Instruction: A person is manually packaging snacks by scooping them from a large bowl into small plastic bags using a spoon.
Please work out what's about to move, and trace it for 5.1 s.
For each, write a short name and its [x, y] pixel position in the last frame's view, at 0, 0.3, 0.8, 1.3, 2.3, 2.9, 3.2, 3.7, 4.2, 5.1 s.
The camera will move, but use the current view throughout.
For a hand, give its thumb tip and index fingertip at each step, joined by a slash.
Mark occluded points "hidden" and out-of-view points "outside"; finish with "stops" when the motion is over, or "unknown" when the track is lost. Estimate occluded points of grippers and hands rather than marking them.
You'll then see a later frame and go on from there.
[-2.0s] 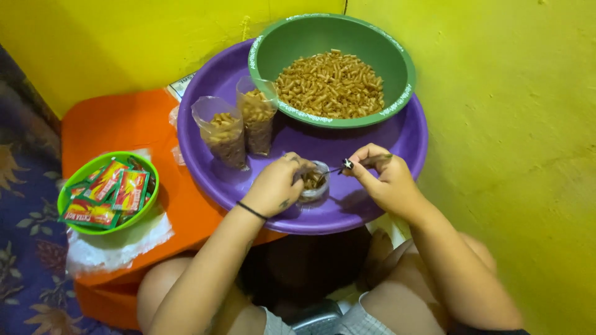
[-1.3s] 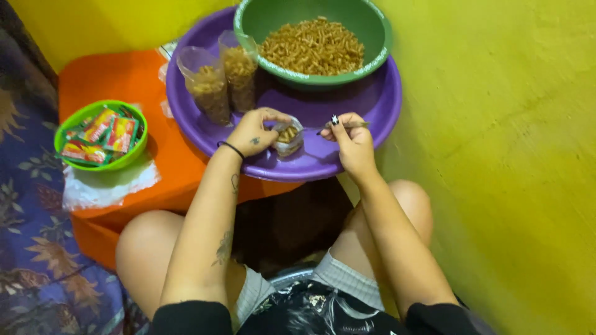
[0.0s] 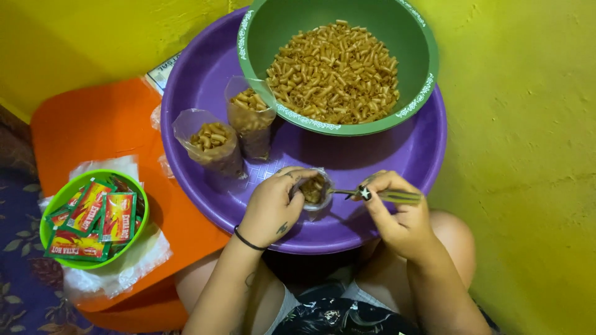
metal spoon: [363, 194] [362, 196] [369, 196] [404, 101] [393, 95] [390, 148] [362, 181] [357, 205] [361, 208] [375, 206]
small clear plastic snack bag: [315, 193] [317, 198] [319, 201] [320, 202] [319, 203] stops
left hand: [297, 193]/[316, 174] [298, 197]/[315, 179] [306, 200]/[319, 181] [301, 199]/[320, 182] [303, 202]/[318, 184] [304, 203]/[317, 183] [302, 202]/[315, 181] [303, 202]/[317, 184] [304, 201]/[310, 193] [302, 202]/[311, 197]
right hand: [362, 193]/[364, 199] [360, 195]/[362, 202] [369, 195]/[369, 203] [430, 82]/[411, 93] [408, 76]/[399, 84] [409, 124]/[400, 138] [368, 168]/[364, 171] [354, 212]/[348, 210] [358, 207]/[360, 222] [372, 202]/[369, 217]

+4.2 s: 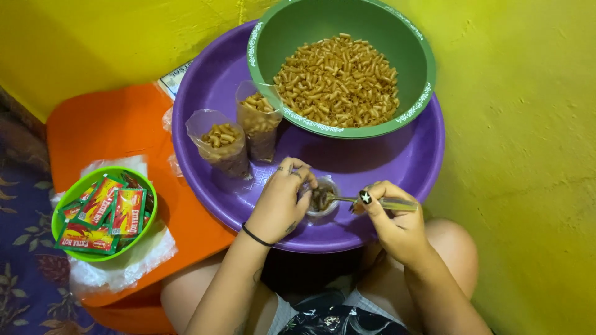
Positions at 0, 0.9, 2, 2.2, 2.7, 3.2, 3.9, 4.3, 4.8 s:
metal spoon: [363, 200] [377, 198] [370, 204] [370, 205] [370, 206] [390, 194] [364, 76] [365, 87] [387, 118]
right hand: [360, 199]/[362, 214] [374, 193]/[371, 208] [366, 201]/[366, 217] [365, 203]/[366, 218] [367, 202]/[367, 218] [388, 188]/[387, 201] [372, 67]/[369, 73] [376, 72]/[370, 81] [402, 91]/[393, 104]

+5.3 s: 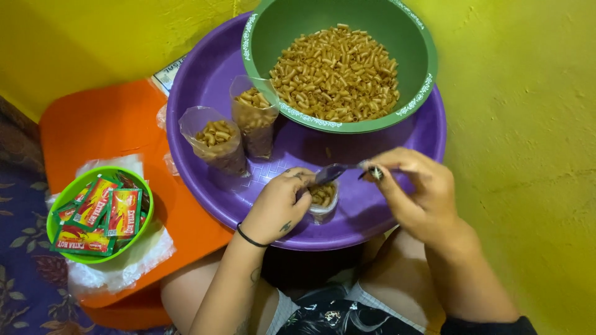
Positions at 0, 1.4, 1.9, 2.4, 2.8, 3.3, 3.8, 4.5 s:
metal spoon: [371, 167] [424, 116] [405, 149] [410, 106] [376, 105] [396, 101] [371, 166] [344, 196]
small clear plastic snack bag: [323, 199] [321, 197] [320, 197] [313, 185] [313, 185] [313, 186] [314, 191] [313, 191]
left hand: [305, 193]/[320, 182] [303, 197]/[322, 181] [302, 195]/[321, 179] [296, 188]/[311, 167] [297, 187]/[311, 166] [298, 188]/[312, 168] [300, 186]/[310, 170] [302, 187]/[300, 180]
right hand: [373, 168]/[365, 169] [419, 111]/[433, 102] [425, 139]/[440, 135] [434, 100]/[440, 101] [390, 98]/[396, 93] [416, 87]/[429, 84] [383, 155]/[392, 151] [345, 203]/[342, 203]

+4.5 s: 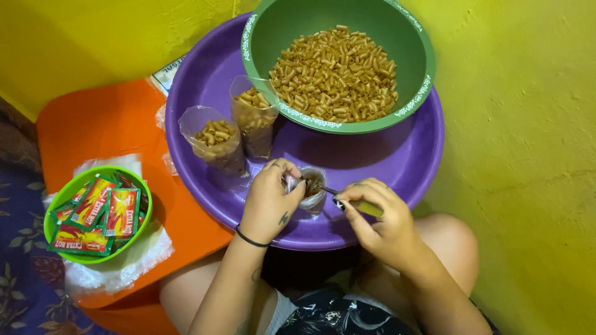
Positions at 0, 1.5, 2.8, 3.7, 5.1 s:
metal spoon: [341, 195] [358, 207] [366, 208] [362, 200] [386, 99]
small clear plastic snack bag: [311, 190] [318, 199] [321, 198] [319, 195] [319, 192]
left hand: [299, 186]/[298, 179] [303, 194]/[308, 186] [303, 190]/[304, 184] [297, 196]/[319, 178] [298, 193]/[321, 174]
right hand: [342, 201]/[340, 201] [365, 221]/[360, 215] [370, 220]/[366, 214] [367, 212]/[362, 206] [405, 77]/[394, 93]

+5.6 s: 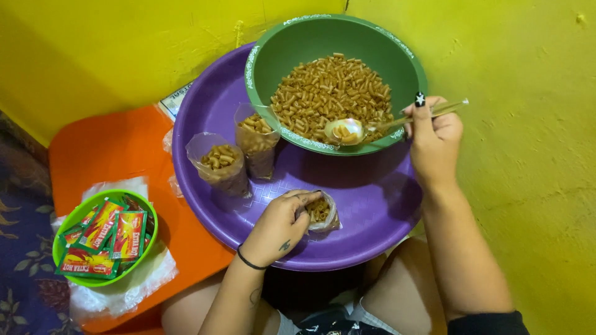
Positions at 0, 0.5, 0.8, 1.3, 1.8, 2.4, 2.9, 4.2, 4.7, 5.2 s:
metal spoon: [397, 122] [359, 197] [362, 219] [362, 222] [374, 212] [357, 219] [359, 211] [360, 218] [367, 212] [365, 214]
right hand: [418, 99]/[407, 115] [373, 186]/[366, 187] [363, 231]/[357, 222] [362, 223]/[361, 232] [374, 213]/[372, 223] [352, 218]/[354, 228] [358, 210]/[357, 220] [358, 217]/[358, 228] [365, 211]/[364, 221] [364, 214]/[362, 222]

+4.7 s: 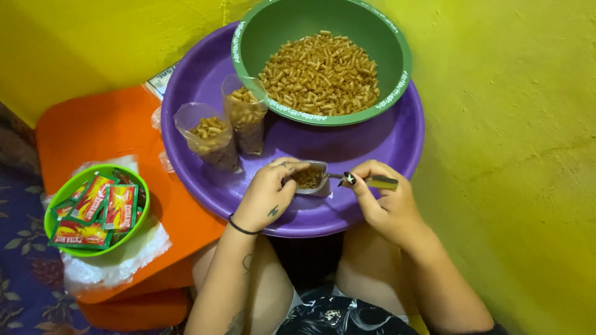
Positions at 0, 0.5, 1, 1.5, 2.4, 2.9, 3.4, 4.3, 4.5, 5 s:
metal spoon: [352, 178] [351, 181] [365, 92] [366, 96] [352, 158] [362, 184] [357, 190] [351, 189] [352, 194] [352, 188]
small clear plastic snack bag: [312, 180] [311, 181] [312, 182] [311, 184] [314, 186] [312, 184] [312, 186] [311, 188] [309, 191] [312, 193]
right hand: [350, 177]/[350, 186] [350, 180]/[348, 189] [374, 88]/[364, 89] [380, 78]/[369, 91] [360, 147]/[356, 155] [355, 177]/[352, 184] [350, 191]/[350, 198] [350, 187]/[352, 198] [349, 191]/[353, 203] [350, 186]/[352, 197]

